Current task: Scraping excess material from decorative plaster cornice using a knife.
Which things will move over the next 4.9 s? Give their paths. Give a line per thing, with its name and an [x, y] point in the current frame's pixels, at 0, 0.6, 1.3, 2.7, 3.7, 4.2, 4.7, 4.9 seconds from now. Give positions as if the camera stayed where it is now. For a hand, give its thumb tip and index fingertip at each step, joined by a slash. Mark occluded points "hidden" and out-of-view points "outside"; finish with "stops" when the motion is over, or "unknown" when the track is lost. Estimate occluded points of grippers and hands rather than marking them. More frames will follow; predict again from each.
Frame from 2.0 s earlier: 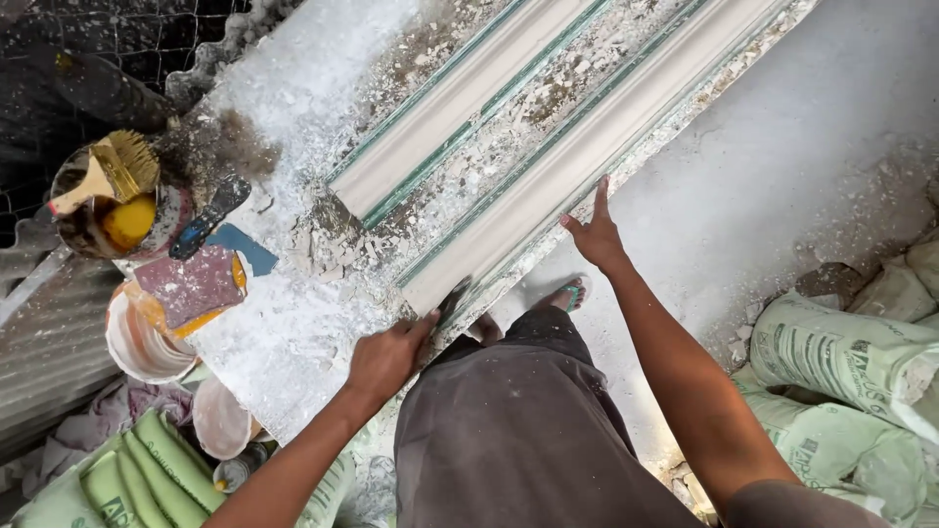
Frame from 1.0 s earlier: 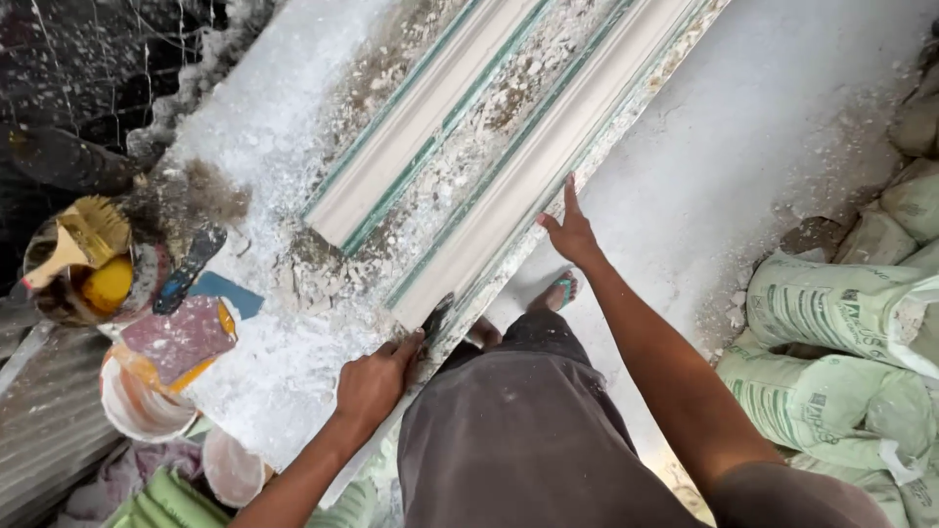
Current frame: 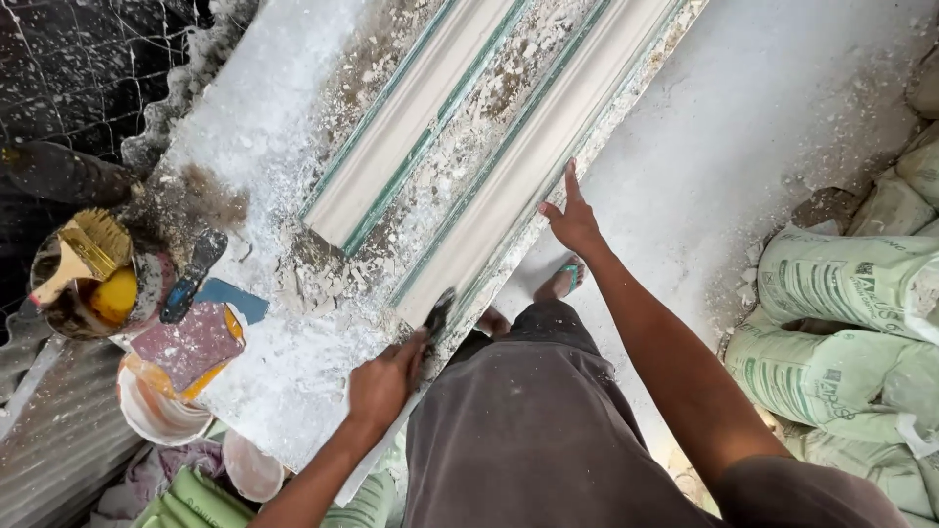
dark metal scraping knife: [436, 315] [462, 283] [470, 258] [547, 134] [625, 56] [685, 8] [676, 22] outside
left hand: [424, 352]/[427, 326] [446, 310]/[451, 288] [456, 288]/[458, 270] [533, 156]/[534, 140] [615, 82]/[591, 94] [682, 27]/[652, 43] [678, 29]/[647, 49] outside
right hand: [540, 206]/[575, 160] [539, 206]/[573, 161] [527, 207]/[563, 161] [518, 213]/[571, 174] [573, 183]/[601, 149] [670, 46]/outside [685, 34]/outside [682, 34]/outside

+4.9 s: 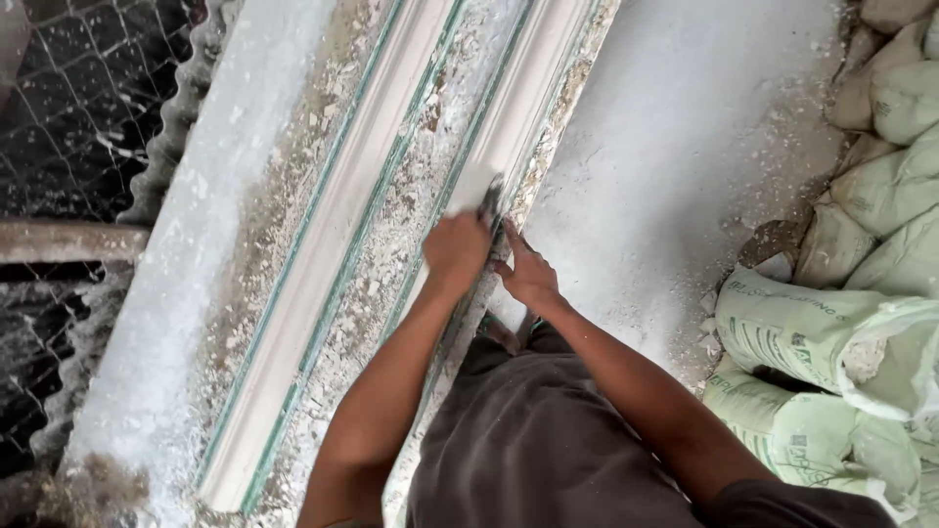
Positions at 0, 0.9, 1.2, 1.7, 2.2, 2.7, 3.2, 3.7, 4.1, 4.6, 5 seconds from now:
dark metal scraping knife: [489, 202] [501, 238] [517, 237] [527, 225] [546, 192] [546, 160] [558, 80] [573, 47] [559, 101] [576, 68] [603, 38]
left hand: [478, 223]/[469, 233] [501, 252]/[488, 256] [508, 263]/[493, 259] [507, 262]/[508, 234] [531, 230]/[528, 227] [528, 195]/[520, 187] [552, 107]/[549, 95] [564, 64]/[564, 67] [549, 125]/[550, 105] [565, 91]/[565, 77] [576, 66]/[580, 45]
right hand: [492, 261]/[509, 214] [555, 175]/[575, 126] [552, 179]/[578, 118] [558, 183]/[581, 114] [556, 183]/[607, 121] [543, 196]/[591, 142] [561, 181]/[564, 148] [670, 105]/[669, 100] [608, 49]/outside [605, 58]/outside [619, 46]/outside

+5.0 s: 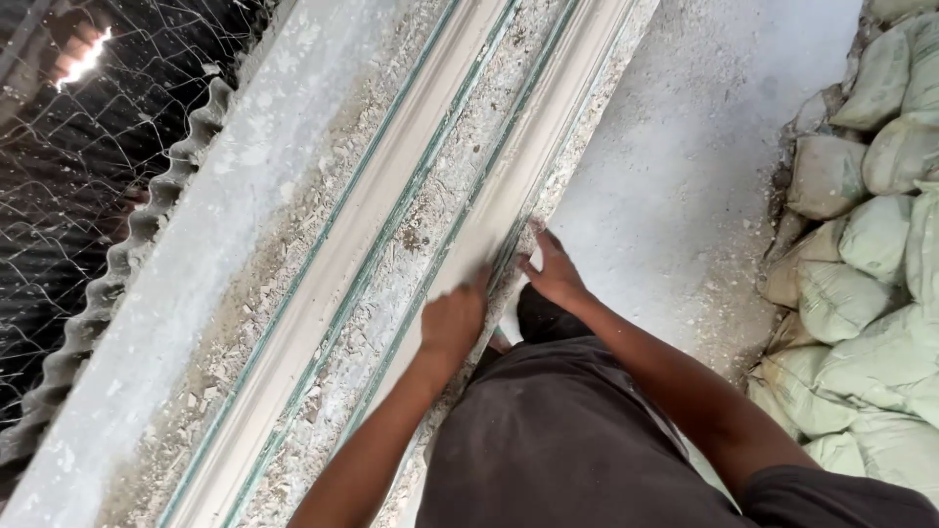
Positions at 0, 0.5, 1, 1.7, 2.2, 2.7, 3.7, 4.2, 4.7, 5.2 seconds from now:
dark metal scraping knife: [494, 271] [515, 228] [485, 300] [481, 335] [503, 293] [461, 336] [519, 220] [511, 265] [549, 234] [558, 279]
left hand: [471, 298]/[475, 274] [500, 265]/[501, 264] [467, 337]/[457, 323] [466, 373]/[465, 350] [488, 326]/[485, 305] [456, 365]/[446, 346] [509, 239]/[500, 240] [486, 310]/[485, 283] [527, 280]/[524, 263] [551, 310]/[541, 294]
right hand: [517, 259]/[535, 217] [552, 235]/[541, 226] [531, 229]/[549, 182] [526, 237]/[557, 185] [525, 241]/[556, 189] [528, 232]/[557, 182] [531, 230]/[561, 177] [531, 222]/[561, 169] [614, 202]/[610, 187] [611, 152]/[634, 95]

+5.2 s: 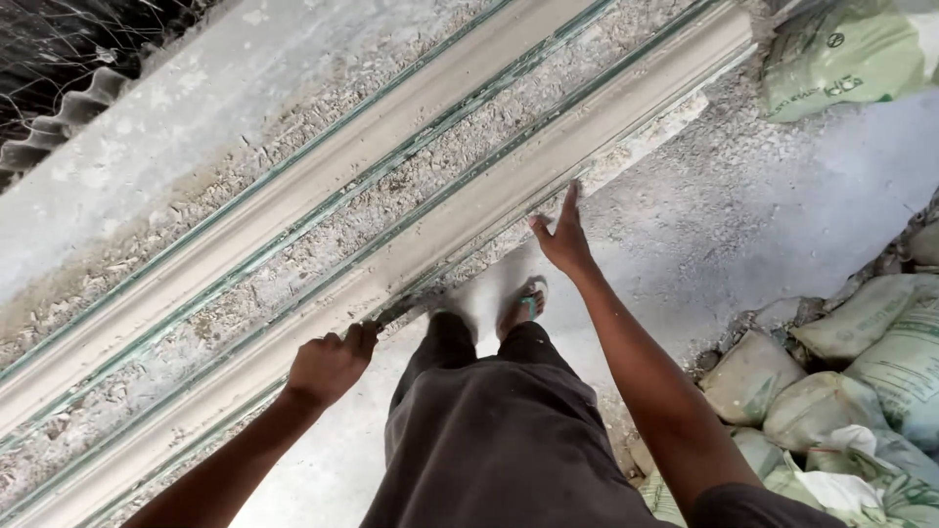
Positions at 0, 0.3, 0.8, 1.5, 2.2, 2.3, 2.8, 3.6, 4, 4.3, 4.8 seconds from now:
dark metal scraping knife: [393, 312] [460, 272] [455, 277] [470, 248] [457, 253] [482, 236] [484, 231] [484, 241] [485, 241] [544, 203] [605, 245]
left hand: [368, 337]/[369, 318] [428, 306]/[427, 289] [415, 312]/[421, 297] [452, 272]/[442, 266] [454, 266]/[439, 266] [470, 255]/[453, 255] [481, 246]/[465, 248] [473, 251]/[454, 251] [488, 233]/[467, 236] [530, 216]/[511, 215] [575, 285]/[583, 260]
right hand: [530, 221]/[576, 182] [530, 221]/[581, 184] [529, 224]/[579, 183] [528, 230]/[577, 189] [528, 227]/[577, 188] [528, 228]/[576, 188] [528, 233]/[576, 194] [522, 237]/[569, 201] [519, 236]/[568, 197] [537, 243]/[579, 201] [671, 200]/[709, 168]

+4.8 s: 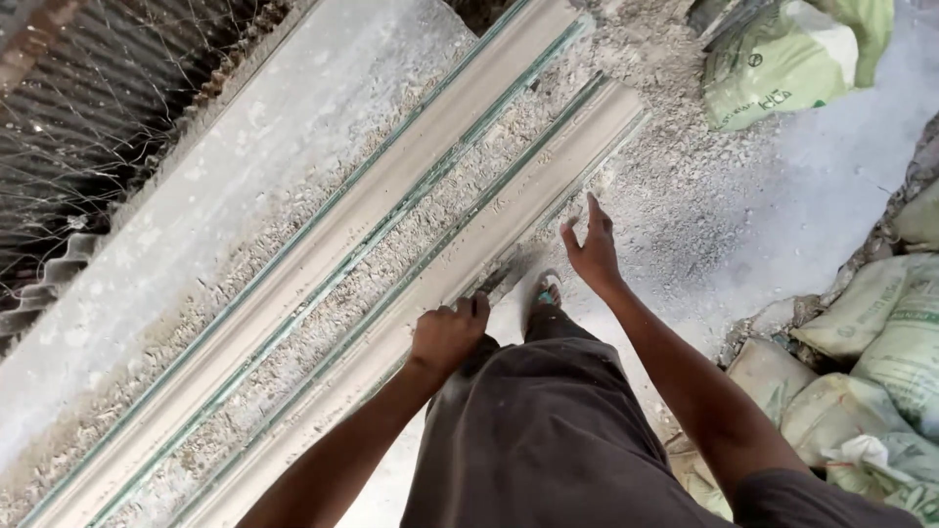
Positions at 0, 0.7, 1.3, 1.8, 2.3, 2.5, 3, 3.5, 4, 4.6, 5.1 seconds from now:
dark metal scraping knife: [494, 280] [508, 284] [500, 292] [506, 262] [531, 249] [518, 253] [502, 263] [515, 241] [504, 243] [518, 246] [511, 233]
left hand: [470, 321]/[475, 296] [479, 330]/[491, 306] [478, 318]/[484, 301] [489, 297]/[494, 277] [505, 281]/[504, 273] [493, 292]/[502, 271] [483, 287]/[495, 264] [496, 260]/[499, 242] [492, 268]/[488, 253] [510, 269]/[508, 253] [500, 266]/[492, 250]
right hand: [561, 228]/[592, 194] [553, 231]/[597, 186] [557, 228]/[597, 185] [558, 224]/[600, 180] [559, 222]/[600, 179] [555, 222]/[593, 179] [552, 227]/[590, 182] [550, 224]/[587, 180] [551, 220]/[586, 174] [549, 220]/[582, 178] [543, 220]/[577, 176]

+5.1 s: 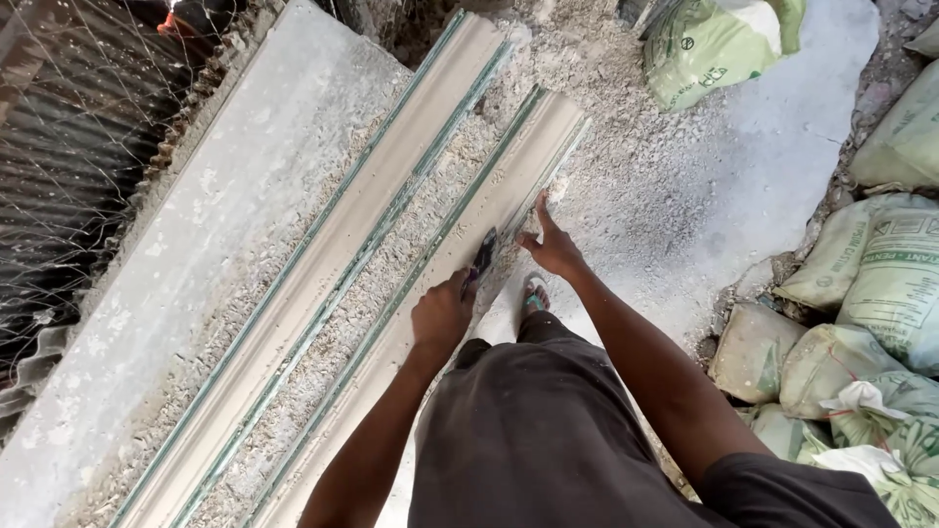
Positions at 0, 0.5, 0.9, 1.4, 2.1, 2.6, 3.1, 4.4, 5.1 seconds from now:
dark metal scraping knife: [481, 257] [480, 257] [487, 244] [475, 258] [488, 239] [499, 255] [485, 265] [494, 264] [503, 269]
left hand: [473, 291]/[465, 275] [473, 289]/[466, 274] [474, 276]/[469, 263] [462, 278]/[457, 266] [475, 269]/[469, 256] [487, 281]/[485, 267] [466, 299]/[466, 278] [479, 291]/[479, 271] [493, 293]/[489, 277]
right hand: [516, 237]/[544, 190] [514, 246]/[541, 195] [518, 246]/[546, 201] [513, 249]/[542, 201] [574, 154]/[565, 166] [574, 186]/[567, 188] [571, 189]/[563, 196] [571, 196]/[559, 204] [564, 207]/[562, 207]

